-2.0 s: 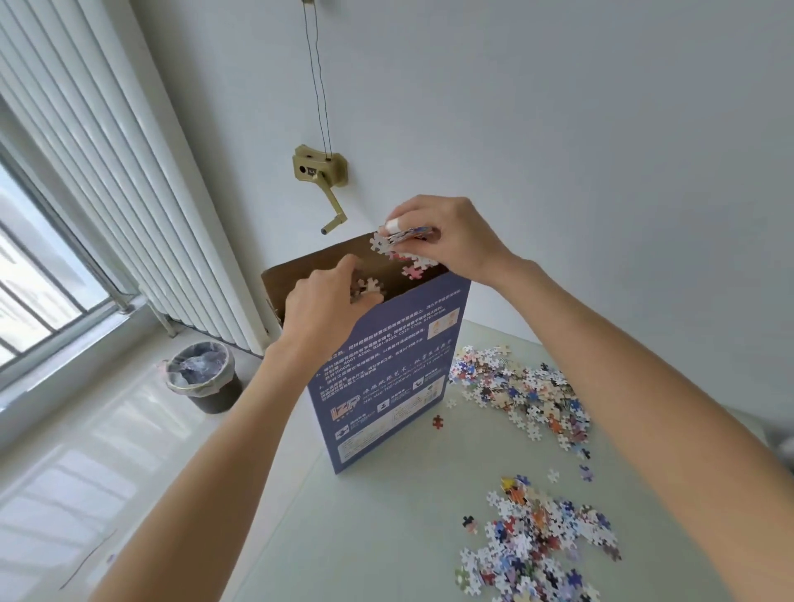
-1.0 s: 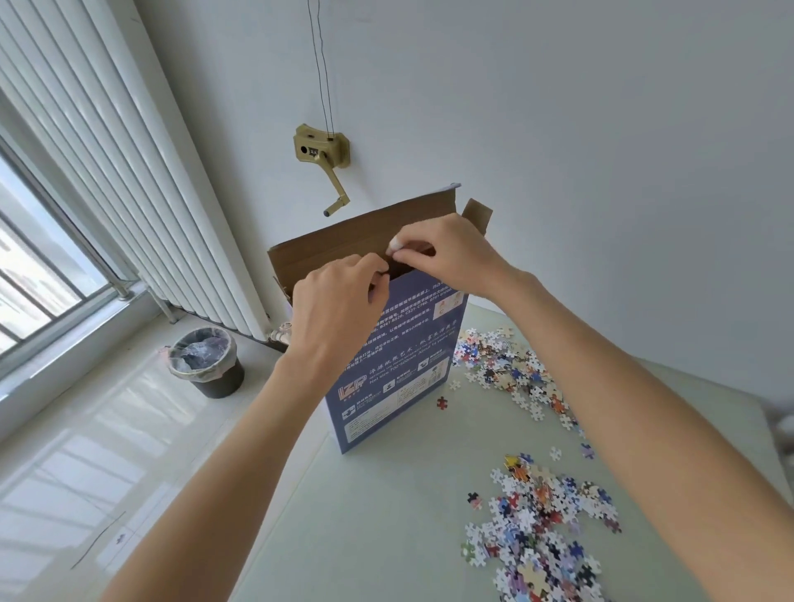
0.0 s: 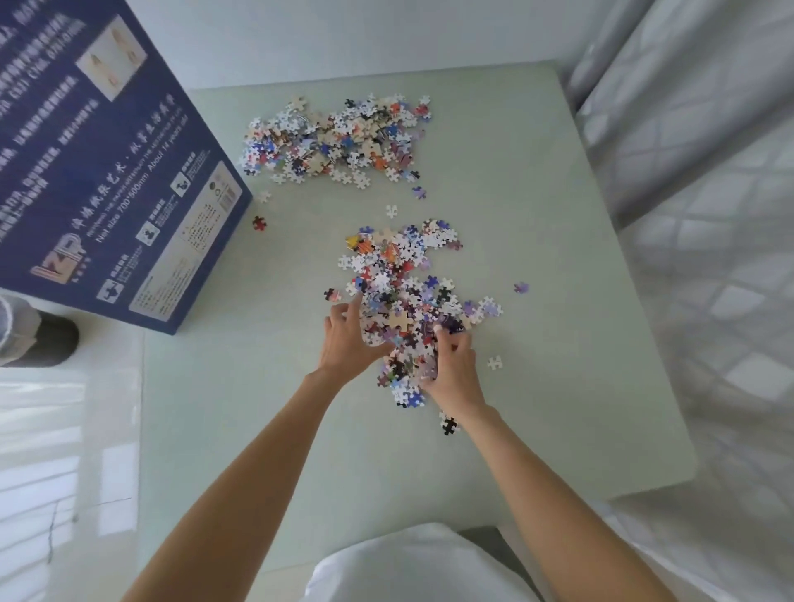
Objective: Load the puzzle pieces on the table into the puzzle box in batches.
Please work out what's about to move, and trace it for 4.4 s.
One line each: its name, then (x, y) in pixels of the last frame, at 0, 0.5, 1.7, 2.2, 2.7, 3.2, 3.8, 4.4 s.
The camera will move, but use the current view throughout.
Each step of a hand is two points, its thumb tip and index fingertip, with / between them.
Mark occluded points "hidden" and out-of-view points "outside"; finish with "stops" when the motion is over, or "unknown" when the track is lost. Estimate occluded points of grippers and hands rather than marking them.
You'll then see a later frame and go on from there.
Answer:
handful of puzzle pieces: hidden hidden (439, 297) (431, 288) (260, 37) outside outside hidden
handful of puzzle pieces: hidden hidden (381, 292) (360, 296) outside outside hidden hidden
left hand: (395, 343)/(360, 290) (410, 338)/(374, 270) (378, 290)/(379, 273) (362, 295)/(358, 282) outside outside outside outside
right hand: (425, 376)/(434, 323) (413, 340)/(415, 269) (427, 300)/(435, 281) (418, 293)/(424, 272) (226, 63)/(252, 55) outside outside outside

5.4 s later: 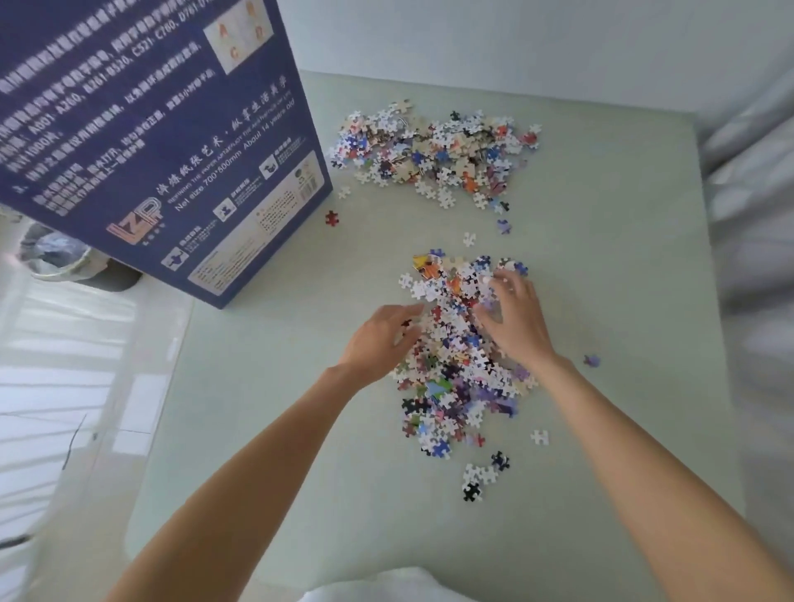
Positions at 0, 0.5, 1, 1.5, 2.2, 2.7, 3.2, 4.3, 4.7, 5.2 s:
pile of puzzle pieces: (434, 154) (434, 154) (432, 159) (450, 251) (450, 251) hidden hidden hidden hidden hidden
left hand: (420, 323)/(423, 299) (390, 243)/(377, 216) (404, 162)/(386, 138) (424, 161)/(425, 157) (440, 125)/(443, 111) (457, 246)/(463, 237) (376, 223)/(360, 192) (374, 235)/(359, 207) (434, 319)/(428, 279) (439, 352)/(423, 302)
right hand: (474, 301)/(484, 281) (486, 180)/(493, 156) (468, 136)/(465, 129) (481, 175)/(470, 176) (448, 131)/(450, 108) (470, 259)/(457, 235) (385, 167)/(374, 151) (406, 213)/(392, 196) (446, 313)/(432, 292) (447, 338)/(489, 295)

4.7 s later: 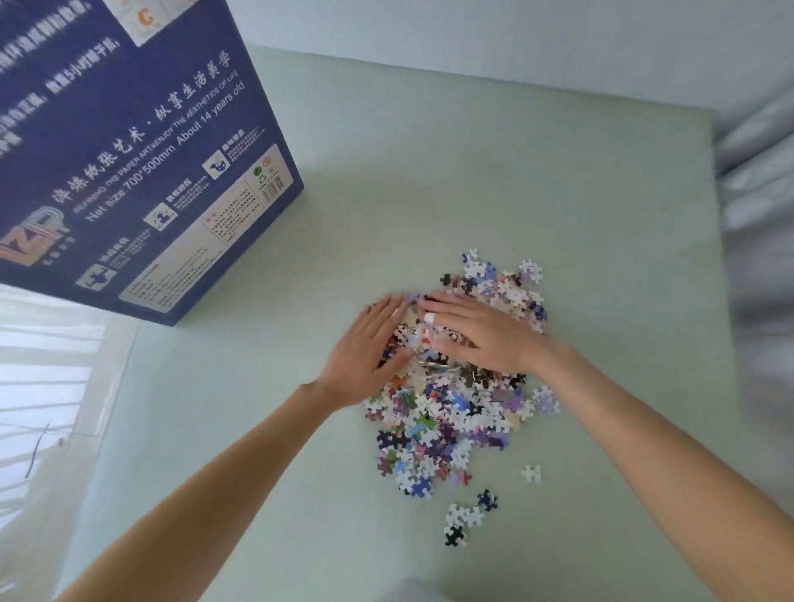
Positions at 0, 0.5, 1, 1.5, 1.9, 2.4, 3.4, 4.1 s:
blue puzzle box: (136, 155) (136, 155) (136, 155) (136, 155) (136, 155) (136, 155) (136, 155) (138, 108)
handful of puzzle pieces: hidden hidden (458, 344) (448, 341) (458, 349) (468, 363) hidden hidden
handful of puzzle pieces: hidden hidden (400, 365) (379, 361) (358, 373) (327, 380) outside hidden
left hand: (415, 347)/(410, 298) (421, 383)/(405, 323) (415, 385)/(397, 324) (392, 370)/(389, 342) (371, 375)/(375, 356) (341, 384)/(351, 361) outside outside
right hand: (430, 340)/(415, 311) (431, 367)/(479, 317) (444, 362)/(466, 323) (437, 353)/(461, 318) (456, 356)/(464, 329) (463, 378)/(468, 362) unknown

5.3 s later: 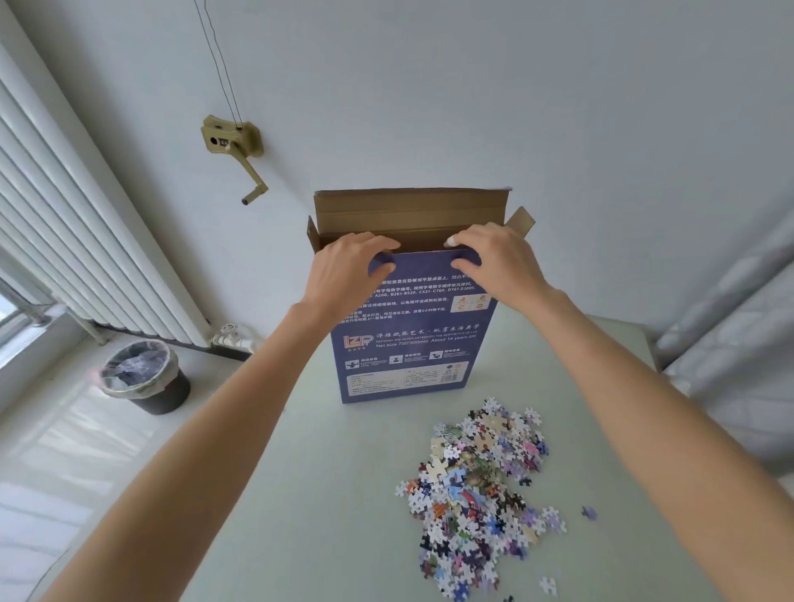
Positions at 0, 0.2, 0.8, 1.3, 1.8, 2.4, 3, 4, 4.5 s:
handful of puzzle pieces: hidden hidden hidden hidden (484, 488) (501, 481) (525, 375) (425, 225) (424, 228)
handful of puzzle pieces: hidden hidden hidden hidden (445, 484) (422, 473) (429, 359) hidden hidden
left hand: (389, 257)/(395, 241) (391, 261)/(398, 237) (429, 364)/(431, 344) (464, 531)/(441, 450) (449, 497)/(447, 465) (427, 481)/(435, 467) (435, 366)/(444, 346) (394, 236)/(387, 251) (392, 255)/(398, 250)
right hand: (454, 257)/(451, 242) (460, 255)/(456, 240) (499, 386)/(494, 369) (464, 530)/(488, 460) (476, 499)/(482, 471) (499, 486)/(500, 463) (506, 385)/(509, 355) (417, 231)/(421, 209) (407, 243)/(401, 223)

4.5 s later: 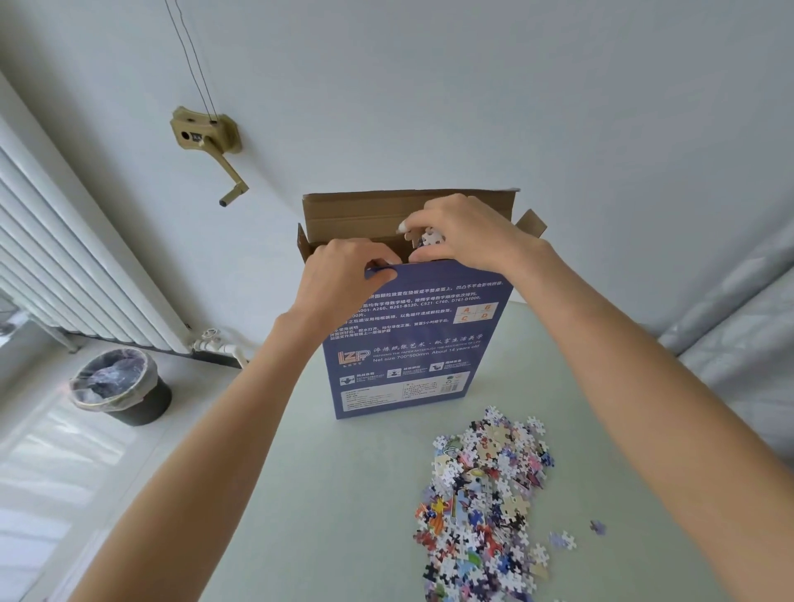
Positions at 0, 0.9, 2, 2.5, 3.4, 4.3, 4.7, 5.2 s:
handful of puzzle pieces: hidden hidden hidden (490, 527) (518, 495) (446, 199) (435, 225) hidden
handful of puzzle pieces: hidden hidden hidden (449, 526) (439, 488) (399, 249) hidden hidden
left hand: (392, 267)/(398, 262) (391, 254)/(398, 250) (479, 558)/(462, 492) (462, 539)/(460, 510) (453, 494)/(458, 475) (395, 254)/(411, 245) (399, 257)/(396, 250) (389, 266)/(396, 260)
right hand: (408, 255)/(401, 231) (425, 233)/(414, 230) (473, 568)/(490, 503) (478, 538)/(484, 512) (503, 513)/(507, 482) (433, 213)/(431, 180) (434, 237)/(421, 219) (424, 242)/(414, 246)

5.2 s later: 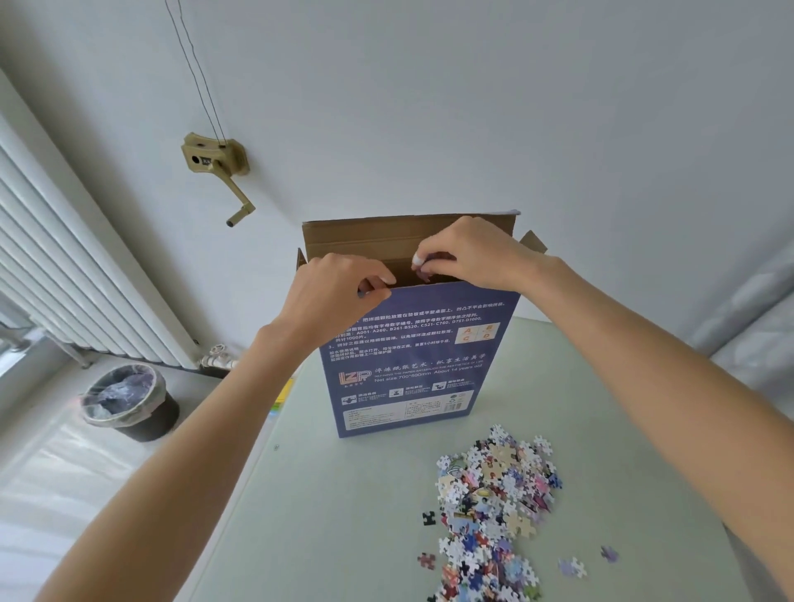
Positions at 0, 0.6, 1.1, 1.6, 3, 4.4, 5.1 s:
handful of puzzle pieces: hidden hidden hidden (472, 568) (507, 578) (427, 250) hidden
handful of puzzle pieces: hidden hidden hidden outside (415, 587) hidden hidden
left hand: (387, 286)/(394, 281) (437, 453)/(446, 443) outside/(442, 557) outside/(451, 573) (421, 591)/(424, 580) (393, 275)/(396, 281) (386, 284)/(392, 282)
right hand: (422, 263)/(413, 266) (525, 466)/(516, 441) outside/(513, 528) outside/(473, 555) (498, 584)/(502, 560) (420, 264)/(411, 247) (399, 270)/(397, 271)

